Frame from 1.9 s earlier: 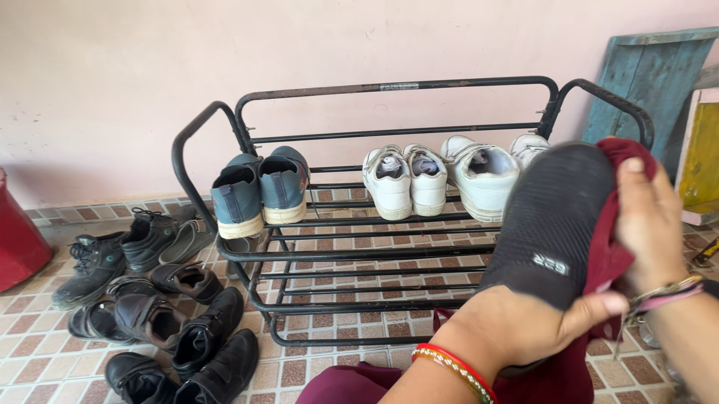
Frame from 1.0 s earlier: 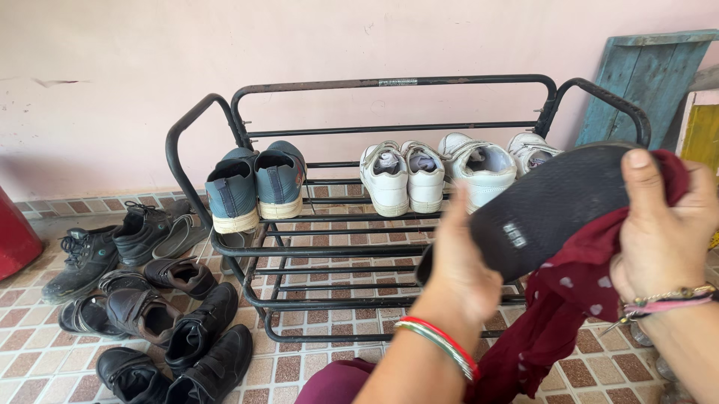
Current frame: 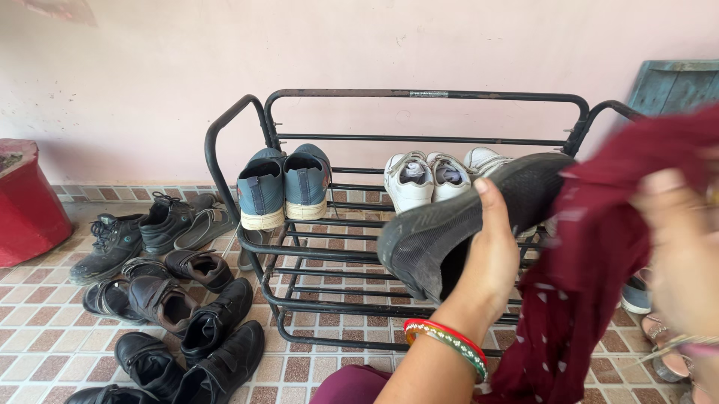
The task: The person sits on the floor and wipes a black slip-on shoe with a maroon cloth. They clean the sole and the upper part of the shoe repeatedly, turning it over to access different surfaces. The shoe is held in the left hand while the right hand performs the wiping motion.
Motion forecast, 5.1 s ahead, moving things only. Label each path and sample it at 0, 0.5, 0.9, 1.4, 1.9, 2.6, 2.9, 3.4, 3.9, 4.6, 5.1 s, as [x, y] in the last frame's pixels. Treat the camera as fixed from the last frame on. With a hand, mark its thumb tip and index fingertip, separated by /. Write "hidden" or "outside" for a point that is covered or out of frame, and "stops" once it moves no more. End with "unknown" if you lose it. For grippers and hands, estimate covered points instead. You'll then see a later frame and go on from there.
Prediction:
black slip-on shoe: [466, 219] [503, 235] [519, 186] [531, 233] [483, 226] [510, 196] [539, 213] [504, 199] [502, 243] [494, 241] [449, 240]
maroon cloth: [590, 241] [604, 153] [489, 209] [620, 172] [519, 192] [519, 244] [608, 215] [517, 255] [595, 265] [578, 270] [507, 245]
left hand: [481, 183]/[522, 209] [519, 205]/[550, 238] [415, 187]/[498, 186] [503, 195]/[582, 199] [429, 185]/[492, 198] [411, 178]/[509, 171] [454, 177]/[544, 184] [431, 164]/[512, 165] [550, 268]/[555, 253] [555, 259]/[562, 245] [576, 286]/[570, 248]
right hand: [649, 191]/[644, 171] [623, 183]/[617, 151] [492, 274]/[474, 220] [618, 196]/[646, 153] [538, 238]/[528, 190] [514, 277]/[530, 239] [620, 212]/[643, 199] [507, 279]/[524, 228] [631, 222]/[626, 194] [631, 220]/[616, 210] [559, 253]/[536, 254]

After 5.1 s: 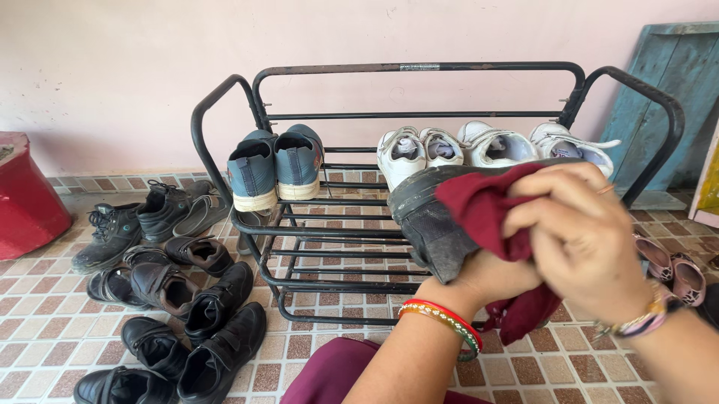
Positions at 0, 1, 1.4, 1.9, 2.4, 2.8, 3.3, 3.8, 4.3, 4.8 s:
black slip-on shoe: [438, 213] [515, 202] [454, 217] [520, 201] [508, 194] [515, 177] [546, 166] [527, 196] [467, 199] [514, 216]
maroon cloth: [494, 213] [571, 216] [515, 218] [591, 242] [543, 233] [530, 286] [559, 299] [553, 343] [527, 200] [560, 266]
left hand: [566, 252]/[560, 215] [484, 160]/[558, 165] [464, 158]/[545, 162] [476, 155]/[558, 166] [422, 178]/[499, 165] [428, 184]/[505, 148] [474, 162]/[558, 167] [639, 279]/[565, 245] [410, 162]/[461, 167] [545, 169]/[596, 178]
right hand: [547, 219]/[524, 220] [623, 175]/[588, 151] [537, 208]/[505, 179] [651, 175]/[631, 145] [563, 193]/[585, 148] [565, 206]/[538, 200] [605, 176]/[576, 177] [581, 179]/[578, 180] [531, 237]/[527, 198] [573, 178]/[571, 157]

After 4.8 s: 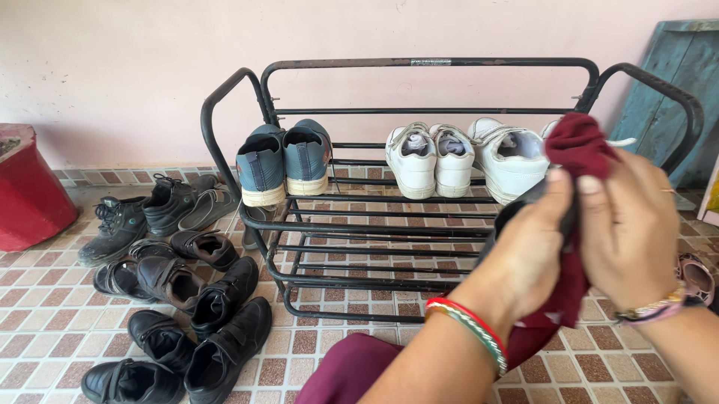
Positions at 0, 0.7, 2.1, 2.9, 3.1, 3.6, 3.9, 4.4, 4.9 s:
black slip-on shoe: [522, 213] [531, 222] [529, 225] [513, 174] [511, 175] [541, 237] [557, 286] [531, 268] [537, 256]
maroon cloth: [571, 264] [546, 205] [562, 204] [525, 259] [515, 265] [586, 285] [577, 224] [497, 332] [543, 324]
left hand: [555, 167]/[606, 176] [518, 171]/[553, 191] [516, 184]/[542, 206] [457, 158]/[490, 155] [454, 149]/[489, 150] [566, 197]/[548, 206] [612, 275]/[590, 259] [539, 216]/[533, 233] [530, 172]/[526, 202]
right hand: [586, 175]/[583, 154] [561, 199]/[565, 159] [548, 232]/[588, 176] [524, 274]/[538, 231] [526, 270]/[532, 235] [633, 217]/[610, 185] [601, 220]/[573, 191] [570, 222]/[545, 206] [566, 236]/[549, 237]

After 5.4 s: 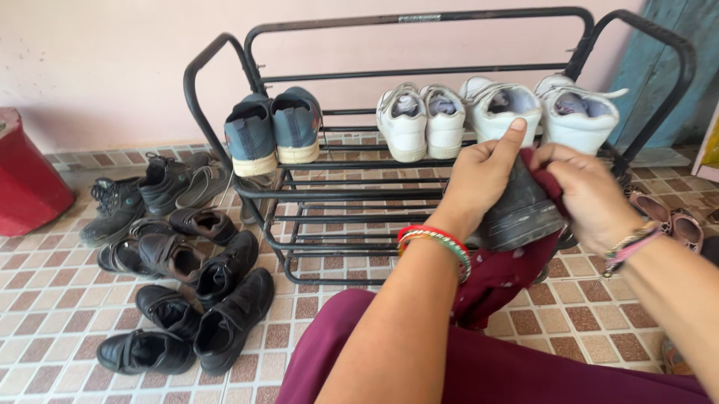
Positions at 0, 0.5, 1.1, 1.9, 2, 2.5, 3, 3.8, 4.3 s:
black slip-on shoe: [519, 208] [516, 203] [550, 251] [660, 105] [679, 102] [617, 96] [499, 164] [509, 163] [514, 158]
maroon cloth: [506, 269] [558, 269] [634, 249] [695, 200] [687, 216] [631, 202] [567, 220] [578, 222] [573, 212]
left hand: [521, 126]/[525, 167] [557, 132]/[531, 178] [553, 134]/[565, 190] [656, 180]/[647, 193] [643, 189]/[635, 197] [527, 96]/[599, 78] [519, 94]/[569, 95] [553, 91]/[586, 121] [562, 98]/[571, 152]
right hand: [542, 172]/[531, 170] [547, 189]/[516, 181] [560, 235]/[574, 212] outside/[712, 62] outside/[718, 63] [658, 97]/[652, 90] [552, 98]/[558, 87] [574, 110]/[564, 93] [622, 94]/[613, 71]

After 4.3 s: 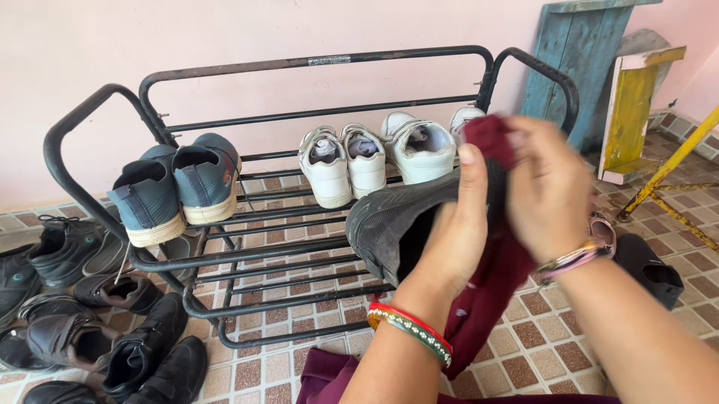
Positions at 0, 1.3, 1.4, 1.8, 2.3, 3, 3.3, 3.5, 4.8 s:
black slip-on shoe: [433, 208] [466, 191] [473, 194] [422, 122] [399, 184] [406, 201] [379, 209] [367, 214] [416, 145]
maroon cloth: [494, 264] [513, 241] [501, 253] [429, 210] [495, 224] [482, 245] [451, 257] [441, 254] [482, 187]
left hand: [466, 153]/[487, 193] [422, 141]/[463, 145] [403, 147]/[458, 152] [308, 178]/[380, 130] [432, 143]/[449, 139] [436, 161]/[449, 158] [397, 152]/[439, 155] [394, 153]/[447, 155] [318, 177]/[394, 126]
right hand: [523, 142]/[511, 120] [575, 115]/[570, 105] [539, 124]/[543, 104] [433, 202]/[408, 166] [554, 161]/[555, 144] [500, 151]/[501, 124] [465, 172]/[463, 137] [433, 193]/[423, 153] [462, 186]/[444, 166]

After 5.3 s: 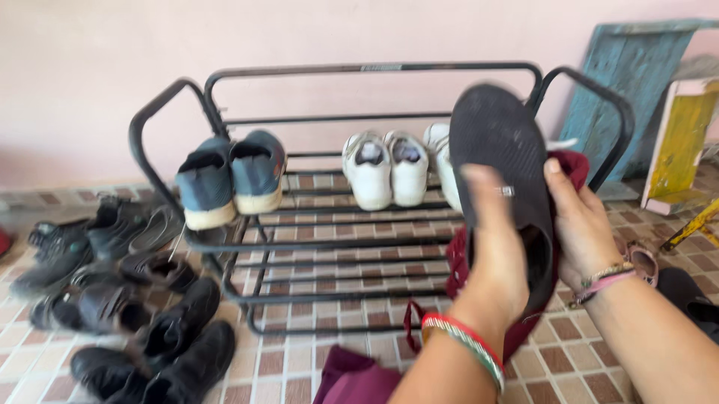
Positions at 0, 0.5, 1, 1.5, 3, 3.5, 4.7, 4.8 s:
black slip-on shoe: [508, 180] [465, 179] [432, 199] [434, 192] [411, 204] [475, 191] [383, 154] [403, 155]
maroon cloth: [567, 174] [536, 163] [490, 250] [503, 268] [538, 253] [507, 166] [468, 227] [474, 239]
left hand: [488, 170]/[533, 172] [513, 173]/[522, 202] [368, 171]/[418, 153] [371, 169]/[423, 165] [336, 193]/[380, 167] [518, 198]/[522, 224] [375, 154]/[409, 160] [374, 153]/[408, 154]
right hand: [555, 166]/[532, 167] [529, 191]/[512, 172] [505, 273]/[502, 241] [557, 249]/[537, 232] [583, 199]/[565, 165] [529, 187]/[515, 149] [474, 272]/[470, 253] [493, 265]/[488, 250]

